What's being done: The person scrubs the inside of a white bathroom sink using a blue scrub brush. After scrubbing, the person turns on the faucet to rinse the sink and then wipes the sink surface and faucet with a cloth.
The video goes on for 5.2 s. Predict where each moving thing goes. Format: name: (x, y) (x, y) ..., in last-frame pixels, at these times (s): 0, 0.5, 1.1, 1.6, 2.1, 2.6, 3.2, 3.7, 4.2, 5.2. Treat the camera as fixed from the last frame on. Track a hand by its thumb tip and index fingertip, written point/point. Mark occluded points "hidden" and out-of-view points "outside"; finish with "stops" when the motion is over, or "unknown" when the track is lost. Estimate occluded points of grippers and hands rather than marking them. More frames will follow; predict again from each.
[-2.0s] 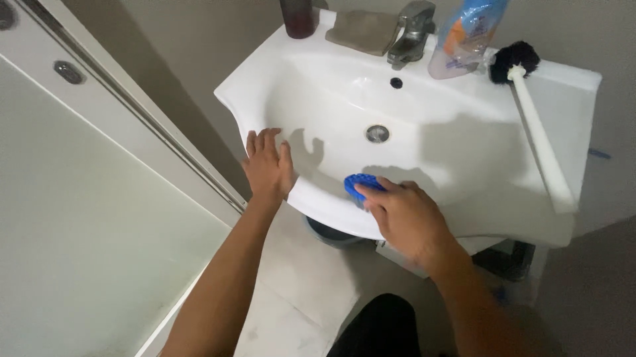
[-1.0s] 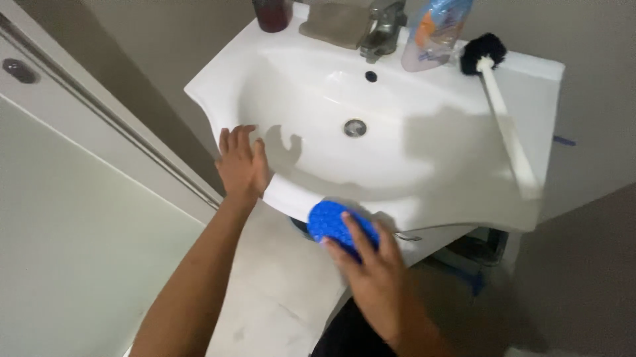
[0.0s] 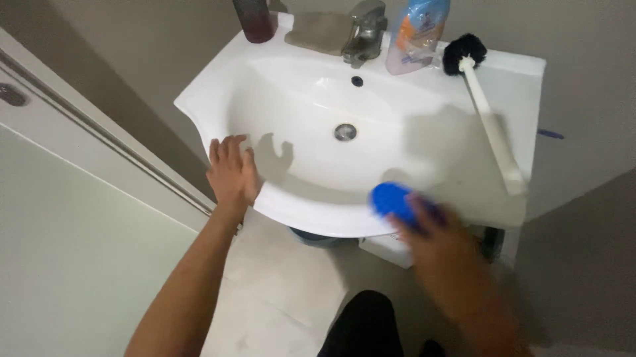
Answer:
blue scrub brush: (405, 207) (472, 204) (365, 196) (424, 193) (396, 176) (389, 177) (376, 184) (365, 218) (473, 198) (483, 235)
right hand: (409, 244)/(389, 210) (456, 232)/(456, 209) (365, 210)/(368, 207) (425, 213)/(430, 208) (393, 186)/(396, 189) (374, 178)/(376, 169) (360, 197)/(353, 176) (372, 251)/(364, 244) (450, 221)/(455, 219) (450, 239)/(463, 243)

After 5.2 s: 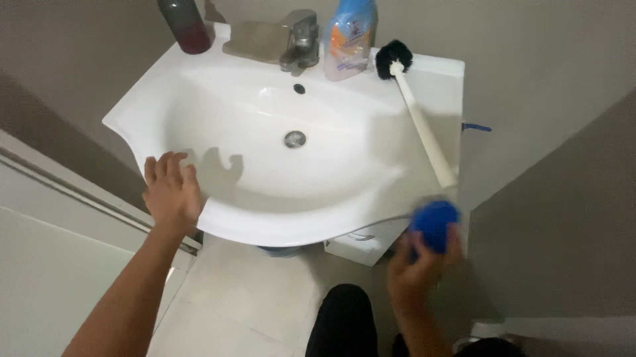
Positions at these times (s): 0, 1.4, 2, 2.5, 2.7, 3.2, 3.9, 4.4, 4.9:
blue scrub brush: (433, 228) (267, 213) (206, 207) (309, 233) (258, 215) (325, 188) (260, 239) (342, 209) (391, 220)
left hand: (190, 169)/(184, 157) (172, 167)/(184, 164) (140, 167)/(167, 153) (165, 160)/(182, 152) (170, 160)/(184, 157) (166, 164)/(179, 160) stops
right hand: (404, 235)/(416, 238) (270, 240)/(262, 230) (209, 229)/(202, 223) (318, 266)/(309, 257) (258, 241)/(256, 232) (328, 192)/(332, 195) (265, 275)/(254, 265) (343, 246)/(321, 207) (378, 249)/(376, 224)

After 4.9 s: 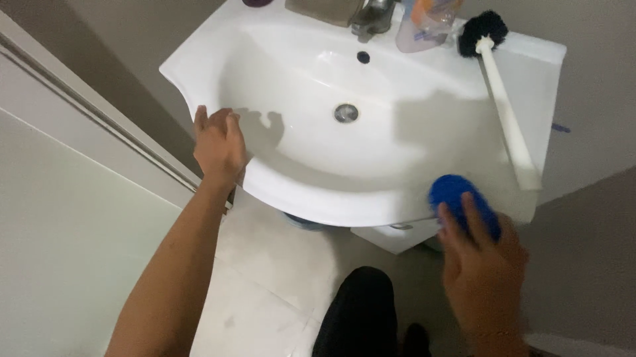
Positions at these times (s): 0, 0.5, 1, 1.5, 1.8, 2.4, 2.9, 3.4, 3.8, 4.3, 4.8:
blue scrub brush: (463, 207) (441, 201) (520, 211) (451, 234) (545, 236) (548, 245) (500, 235) (483, 237) (440, 228) (430, 222) (462, 185)
right hand: (443, 235)/(445, 209) (425, 236)/(420, 198) (493, 233)/(502, 207) (427, 241)/(434, 239) (511, 240)/(534, 222) (510, 244)/(541, 231) (463, 242)/(485, 224) (450, 247)/(471, 226) (417, 248)/(419, 232) (411, 245)/(415, 233) (449, 205)/(443, 183)

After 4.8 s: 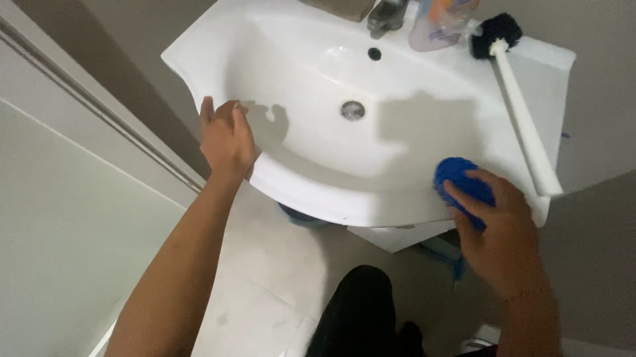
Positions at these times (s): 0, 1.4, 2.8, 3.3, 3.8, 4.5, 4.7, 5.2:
blue scrub brush: (466, 191) (456, 216) (356, 206) (365, 206) (330, 171) (365, 164) (385, 143) (371, 123)
left hand: (239, 111)/(246, 111) (229, 115)/(242, 117) (235, 119)/(233, 116) (233, 118)/(234, 113) (236, 115)/(233, 113) (234, 115)/(236, 112) stops
right hand: (452, 211)/(447, 189) (438, 241)/(439, 228) (359, 235)/(342, 220) (372, 234)/(352, 219) (323, 167)/(317, 164) (348, 169)/(344, 158) (377, 146)/(375, 134) (366, 131)/(352, 113)

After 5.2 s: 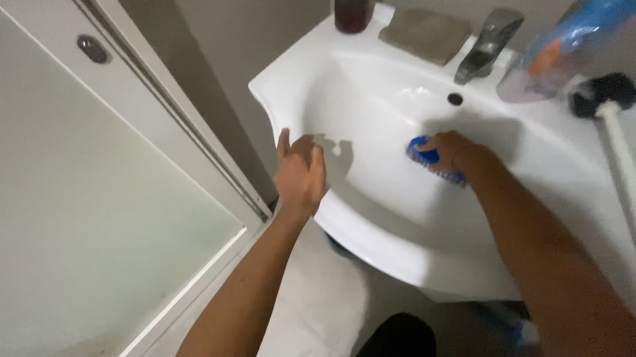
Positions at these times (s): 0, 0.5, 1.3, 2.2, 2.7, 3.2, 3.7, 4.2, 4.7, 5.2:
blue scrub brush: (436, 161) (431, 184) (434, 189) (433, 219) (429, 245) (438, 263) (379, 249) (368, 251) (467, 259) (547, 277)
left hand: (318, 143)/(316, 142) (318, 147)/(314, 149) (315, 146)/(315, 151) (316, 144)/(313, 140) (321, 148)/(307, 135) (325, 152)/(320, 165) (323, 151)/(320, 163) (320, 148)/(318, 159) (328, 153)/(321, 149) (327, 144)/(319, 133)
right hand: (430, 168)/(417, 148) (424, 198)/(406, 177) (443, 187)/(412, 171) (434, 227)/(412, 203) (425, 277)/(416, 251) (429, 298)/(418, 274) (375, 274)/(352, 256) (356, 274)/(339, 250) (440, 267)/(446, 249) (501, 279)/(511, 271)

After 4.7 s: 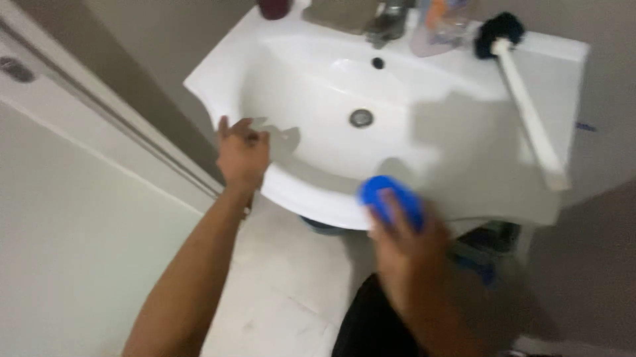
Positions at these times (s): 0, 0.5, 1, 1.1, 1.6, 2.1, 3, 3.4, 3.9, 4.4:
blue scrub brush: (393, 204) (469, 206) (482, 182) (453, 187) (431, 172) (415, 238) (384, 172) (388, 205) (351, 230) (329, 229)
left hand: (265, 138)/(260, 136) (263, 130)/(254, 121) (260, 136)/(251, 124) (261, 137)/(260, 147) (260, 133)/(253, 122) (260, 131)/(259, 137) (254, 124)/(250, 122) (259, 132)/(262, 148) (255, 128)/(257, 147) (247, 123)/(249, 122)
right hand: (374, 217)/(371, 199) (434, 218)/(437, 208) (458, 206)/(464, 186) (437, 213)/(437, 202) (432, 191)/(424, 191) (411, 263)/(408, 255) (379, 183)/(382, 190) (397, 241)/(395, 237) (349, 257)/(342, 235) (318, 256)/(319, 230)

